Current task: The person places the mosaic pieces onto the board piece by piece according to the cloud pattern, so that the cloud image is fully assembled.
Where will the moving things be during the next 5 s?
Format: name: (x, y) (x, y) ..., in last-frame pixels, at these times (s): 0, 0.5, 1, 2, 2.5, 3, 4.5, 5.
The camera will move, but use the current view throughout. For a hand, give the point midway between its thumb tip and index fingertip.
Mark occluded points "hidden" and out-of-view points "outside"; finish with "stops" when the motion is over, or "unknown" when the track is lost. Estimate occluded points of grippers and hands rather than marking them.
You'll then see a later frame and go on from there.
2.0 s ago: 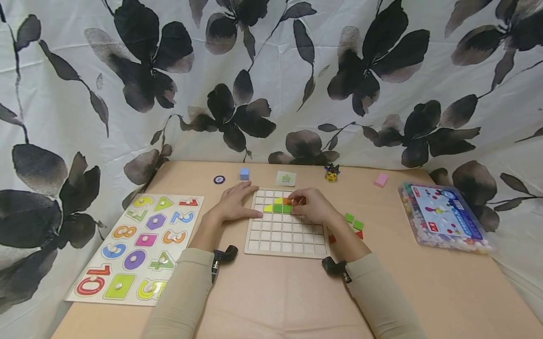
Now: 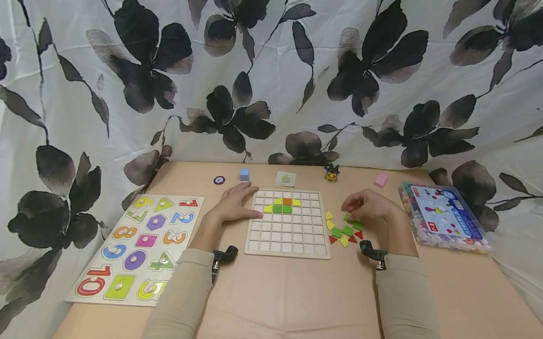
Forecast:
green square mosaic tile: (348, 218) (347, 217) (347, 213) (326, 198) (313, 196) (301, 203) (297, 210) (297, 210)
right hand: (345, 214) (346, 219) (345, 215) (329, 198) (315, 198) (302, 205) (302, 202) (317, 193)

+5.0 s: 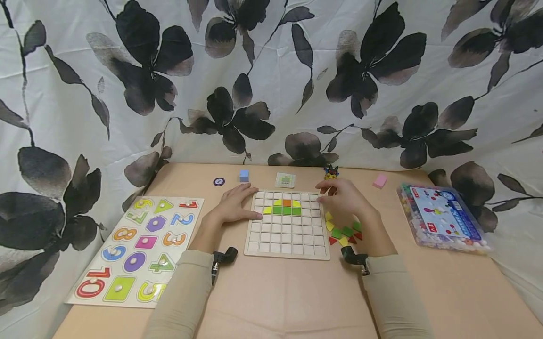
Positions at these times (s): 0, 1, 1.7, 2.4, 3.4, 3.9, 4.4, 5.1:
yellow triangle mosaic tile: (328, 217) (328, 216) (334, 211) (317, 204) (306, 210) stops
right hand: (316, 194) (326, 216) (331, 214) (315, 205) (302, 214) (302, 214) (306, 199) (326, 209)

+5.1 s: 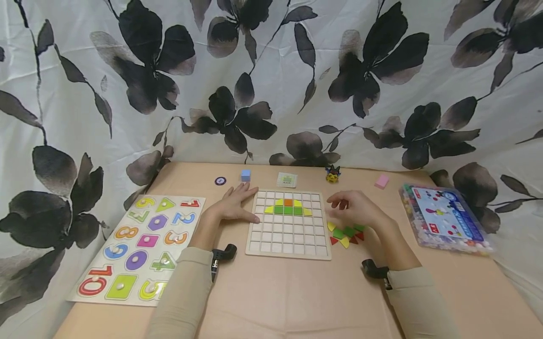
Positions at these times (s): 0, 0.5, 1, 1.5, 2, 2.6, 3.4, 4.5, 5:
yellow triangle mosaic tile: (331, 226) (331, 226) (330, 225) (330, 224) (328, 215) (292, 208) (269, 216) stops
right hand: (328, 209) (329, 224) (328, 228) (328, 227) (326, 217) (290, 207) (267, 213) (265, 218) (265, 220)

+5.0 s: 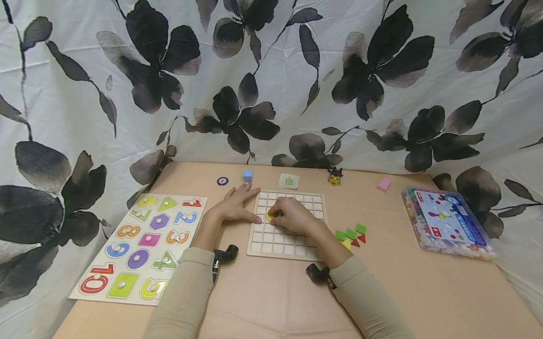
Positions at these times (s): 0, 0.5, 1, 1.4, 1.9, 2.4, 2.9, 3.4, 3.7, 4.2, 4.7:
green square mosaic tile: (340, 234) (340, 234) (340, 234) (340, 234) (340, 234) (340, 234) (338, 234) (339, 232) (338, 227) (327, 215) (312, 209)
right hand: (267, 220) (269, 211) (287, 202) (315, 202) (334, 208) (337, 230) (337, 235) (337, 234) (335, 227) (327, 216) (313, 211)

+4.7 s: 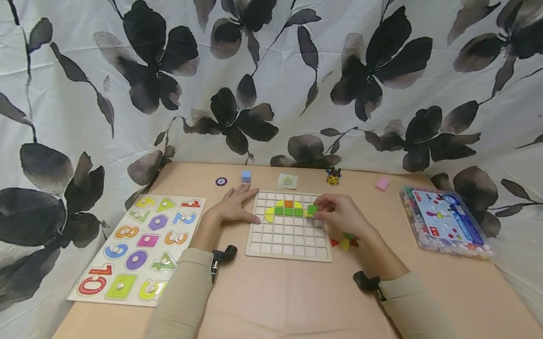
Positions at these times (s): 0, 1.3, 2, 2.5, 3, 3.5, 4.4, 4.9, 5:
green square mosaic tile: (311, 210) (281, 212) (280, 218) stops
right hand: (312, 212) (281, 216) (280, 222) (279, 220) (288, 212) (311, 210) (346, 227) (348, 234) (348, 234)

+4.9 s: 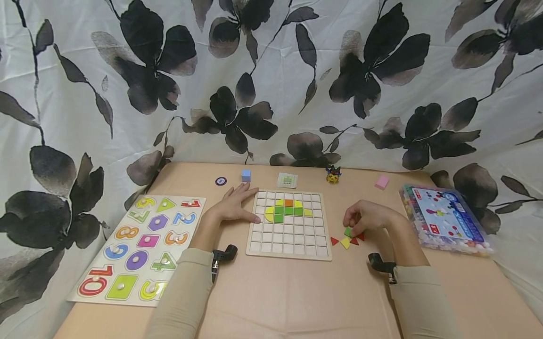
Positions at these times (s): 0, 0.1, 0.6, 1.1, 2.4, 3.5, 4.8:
green square mosaic tile: (349, 232) (349, 232) (348, 231) (346, 230) (334, 206) (300, 204) (288, 218)
right hand: (348, 232) (348, 232) (347, 233) (345, 232) (335, 207) (300, 205) (289, 221)

